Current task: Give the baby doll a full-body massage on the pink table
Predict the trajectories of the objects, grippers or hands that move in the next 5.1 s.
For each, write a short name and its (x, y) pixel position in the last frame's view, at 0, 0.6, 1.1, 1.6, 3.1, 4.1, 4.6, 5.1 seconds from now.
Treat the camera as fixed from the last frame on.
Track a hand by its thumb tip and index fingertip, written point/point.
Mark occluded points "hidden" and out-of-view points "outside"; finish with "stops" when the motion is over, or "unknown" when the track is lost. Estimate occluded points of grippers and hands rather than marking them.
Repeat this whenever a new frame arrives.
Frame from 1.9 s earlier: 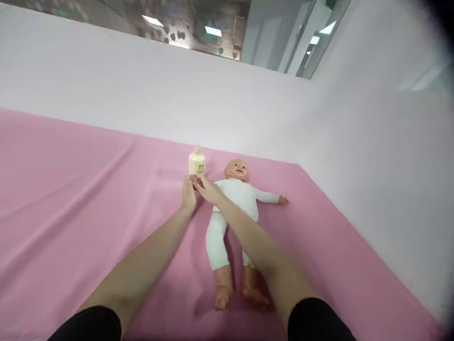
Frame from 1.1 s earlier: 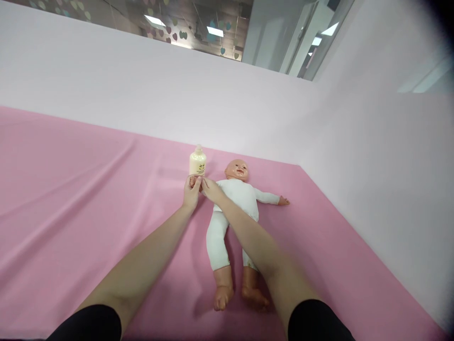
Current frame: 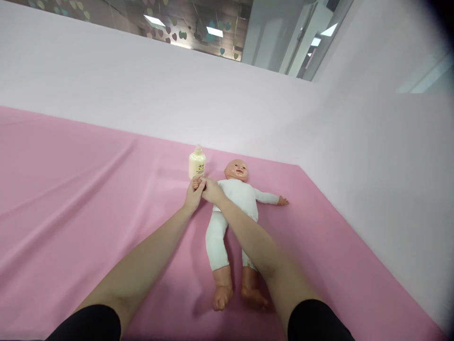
left hand: (204, 180)/(204, 178) (204, 180)/(202, 178) (190, 175)/(194, 179) (200, 179)/(193, 182) unknown

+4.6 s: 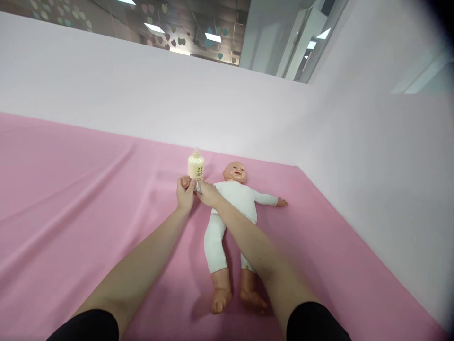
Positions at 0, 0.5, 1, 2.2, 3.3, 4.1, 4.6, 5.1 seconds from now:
left hand: (194, 180)/(190, 179) (190, 178)/(188, 180) (197, 181)/(190, 184) (177, 179)/(183, 181) (197, 180)/(193, 183) (192, 179)/(183, 185) (183, 178)/(184, 183) (181, 180)/(183, 182)

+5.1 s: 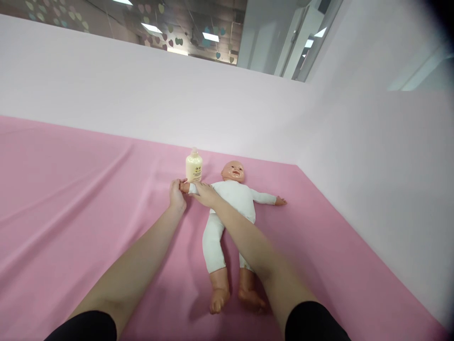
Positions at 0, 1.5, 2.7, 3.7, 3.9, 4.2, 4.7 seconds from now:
left hand: (179, 180)/(181, 182) (182, 177)/(183, 183) (192, 179)/(191, 180) (186, 179)/(187, 182) (185, 178)/(185, 181) (181, 178)/(184, 179) (179, 180)/(182, 178)

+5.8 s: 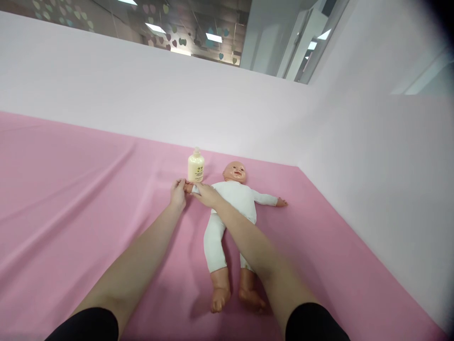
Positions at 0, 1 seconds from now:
left hand: (186, 179)/(185, 182) (205, 195)/(205, 193)
right hand: (191, 194)/(191, 185) (215, 246)/(208, 232)

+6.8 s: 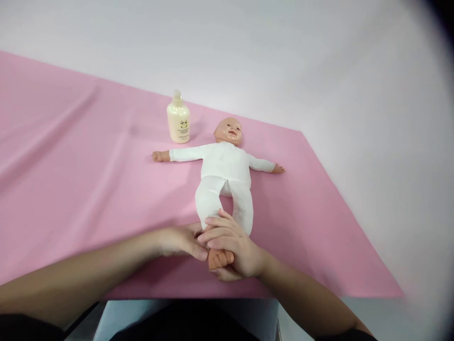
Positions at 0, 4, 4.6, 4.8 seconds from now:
left hand: (209, 263)/(226, 247) (209, 264)/(231, 236) (209, 242)/(229, 224) (209, 237)/(229, 223)
right hand: (211, 271)/(207, 249) (224, 289)/(208, 268) (209, 277)/(202, 260) (215, 280)/(203, 259)

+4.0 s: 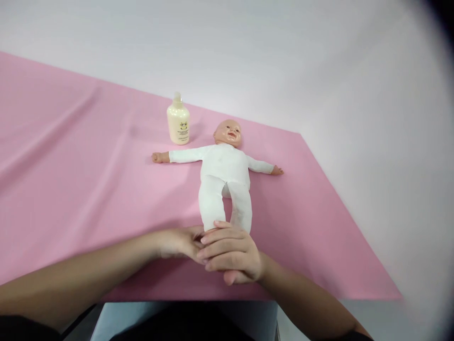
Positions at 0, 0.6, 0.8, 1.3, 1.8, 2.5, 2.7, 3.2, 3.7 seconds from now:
left hand: (208, 266)/(230, 237) (207, 243)/(227, 225) (208, 238)/(228, 224) (211, 236)/(229, 230) (207, 232)/(226, 221) (209, 238)/(230, 225) (206, 239)/(228, 226) (208, 238)/(226, 228) (209, 233)/(227, 227)
right hand: (222, 290)/(206, 269) (207, 278)/(200, 262) (214, 282)/(201, 260) (202, 283)/(197, 260) (210, 283)/(199, 260) (204, 289)/(197, 259) (202, 283)/(195, 257) (208, 298)/(200, 264) (206, 292)/(201, 263)

